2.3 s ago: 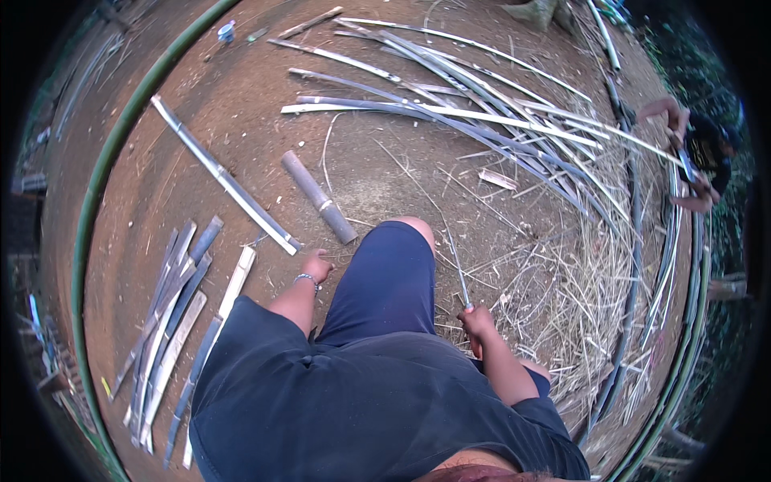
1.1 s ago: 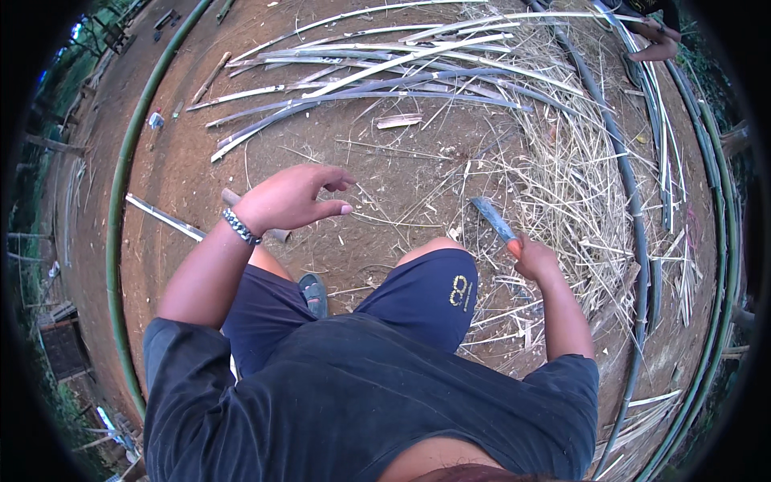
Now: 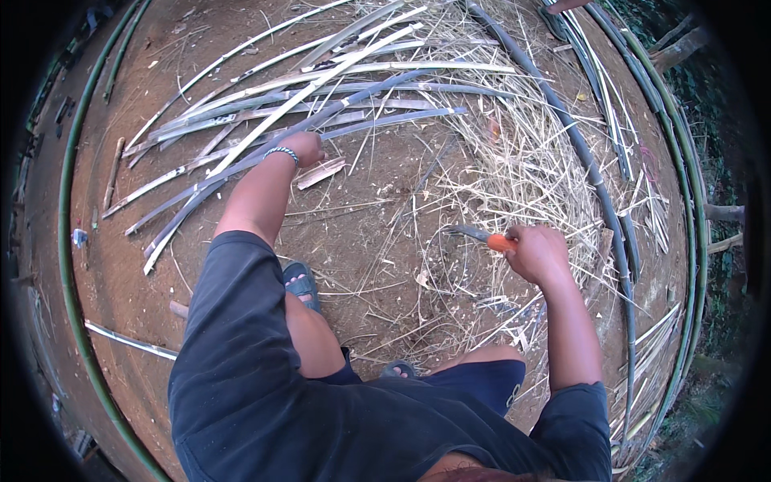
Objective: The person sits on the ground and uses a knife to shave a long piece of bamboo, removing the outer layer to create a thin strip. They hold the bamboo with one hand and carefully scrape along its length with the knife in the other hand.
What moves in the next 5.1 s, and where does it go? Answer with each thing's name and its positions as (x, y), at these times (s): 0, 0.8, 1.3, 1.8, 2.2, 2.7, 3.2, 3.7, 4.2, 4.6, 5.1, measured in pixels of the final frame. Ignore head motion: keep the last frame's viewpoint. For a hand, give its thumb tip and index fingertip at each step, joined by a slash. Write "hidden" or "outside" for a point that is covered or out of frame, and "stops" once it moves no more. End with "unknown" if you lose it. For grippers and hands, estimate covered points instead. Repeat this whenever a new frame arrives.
long knife with orange handle: (484, 237) (472, 224) (473, 227) (475, 242) (484, 257) (517, 248) (410, 217) (404, 184) (413, 210) (420, 211) (414, 212)
long bamboo strip with dark outer skin and pale inside: (295, 142) (296, 160) (284, 151) (289, 160) (218, 138) (214, 139) (274, 111) (254, 107) (260, 91) (259, 68) (243, 61)
left hand: (324, 157)/(317, 145) (302, 151)/(304, 148) (293, 141)/(289, 134) (330, 162)/(323, 150) (276, 180)/(260, 168) (244, 218)/(231, 211) (347, 297)/(334, 289) (439, 410)/(471, 387) unknown
right hand: (516, 249)/(516, 243) (504, 236)/(510, 227) (502, 234)/(508, 224) (505, 248)/(511, 239) (508, 275)/(513, 264) (514, 284)/(516, 277) (378, 284)/(394, 257) (358, 282)/(378, 257) (371, 270)/(395, 248) stops

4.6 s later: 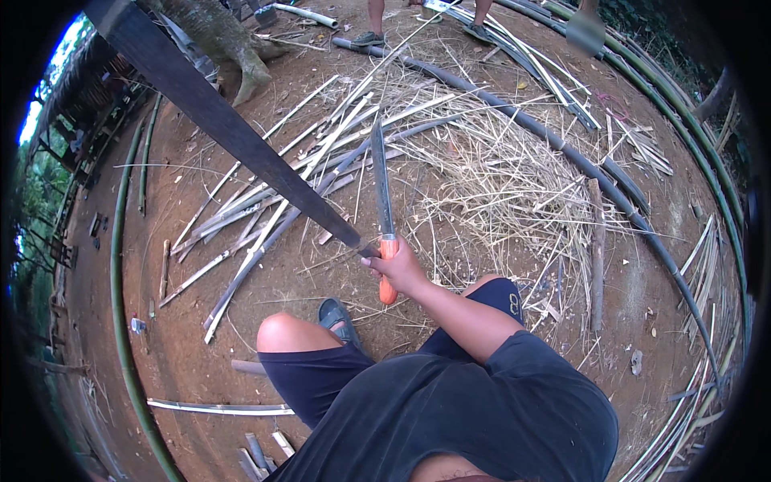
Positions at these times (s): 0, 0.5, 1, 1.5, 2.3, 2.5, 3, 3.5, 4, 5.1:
long knife with orange handle: (384, 212) (382, 216) (365, 219) (379, 226) (563, 380) (573, 412) outside outside outside (532, 473)
long bamboo strip with dark outer skin and pale inside: (265, 163) (250, 160) (220, 172) (165, 167) hidden hidden hidden hidden hidden (73, 424)
left hand: (352, 476)/(359, 471) outside unknown
right hand: (364, 261)/(379, 243) (364, 264)/(378, 247) (347, 268)/(364, 251) (361, 270)/(381, 255) (555, 442)/(572, 418) (551, 464)/(572, 445) outside outside outside outside

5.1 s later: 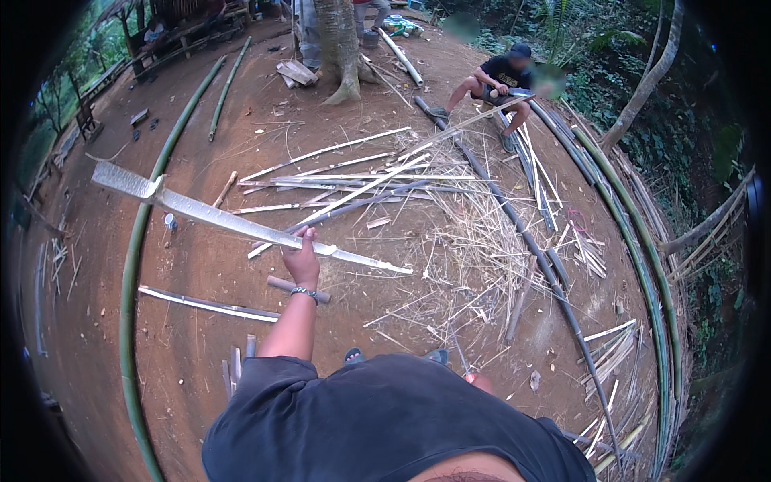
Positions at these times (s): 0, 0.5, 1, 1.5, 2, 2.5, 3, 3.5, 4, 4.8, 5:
long knife with orange handle: (463, 358) (458, 335) (452, 305) (412, 209) (404, 223) (432, 269) (480, 298) (464, 338) (442, 356) (421, 333) (405, 321)
long bamboo strip with dark outer skin and pale inside: (267, 234) (273, 229) (283, 230) (314, 246) (301, 269) (279, 252) (260, 256) (263, 243) (259, 242) (315, 255) (327, 259)
left hand: (309, 231)/(307, 227) (318, 228)/(313, 225) (344, 236)/(333, 234) (388, 263)/(375, 257) (368, 273)/(358, 270) (329, 249)/(329, 261) (298, 247)/(310, 258) (288, 238)/(302, 251) (265, 236)/(283, 236) (333, 249)/(343, 258) (345, 254)/(352, 263)
right hand: (461, 388)/(469, 381) (460, 383)/(470, 379) (448, 346)/(456, 347) (394, 253)/(398, 242) (389, 253)/(394, 246) (418, 298)/(425, 291) (466, 324)/(475, 319) (457, 369)/(464, 365) (437, 384)/(443, 384) (416, 372)/(426, 363) (403, 362)/(411, 352)

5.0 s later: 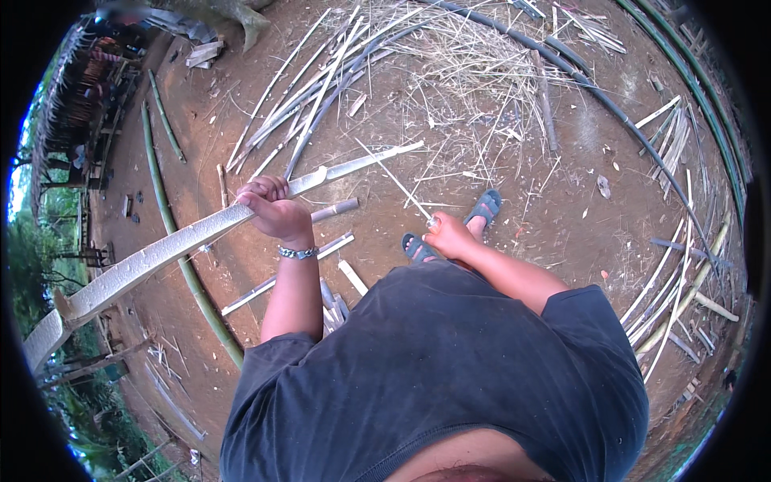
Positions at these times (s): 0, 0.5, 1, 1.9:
long knife with orange handle: (405, 193) (342, 179) (330, 174) (332, 164)
long bamboo strip with dark outer skin and pale inside: (229, 217) (241, 215) (240, 196) (256, 174)
left hand: (236, 200)/(262, 195) (241, 202)/(265, 193) (228, 190)/(256, 186) (225, 176)/(252, 178)
right hand: (426, 237)/(432, 221) (380, 224)/(384, 208) (368, 218)/(370, 202) (366, 210)/(370, 200)

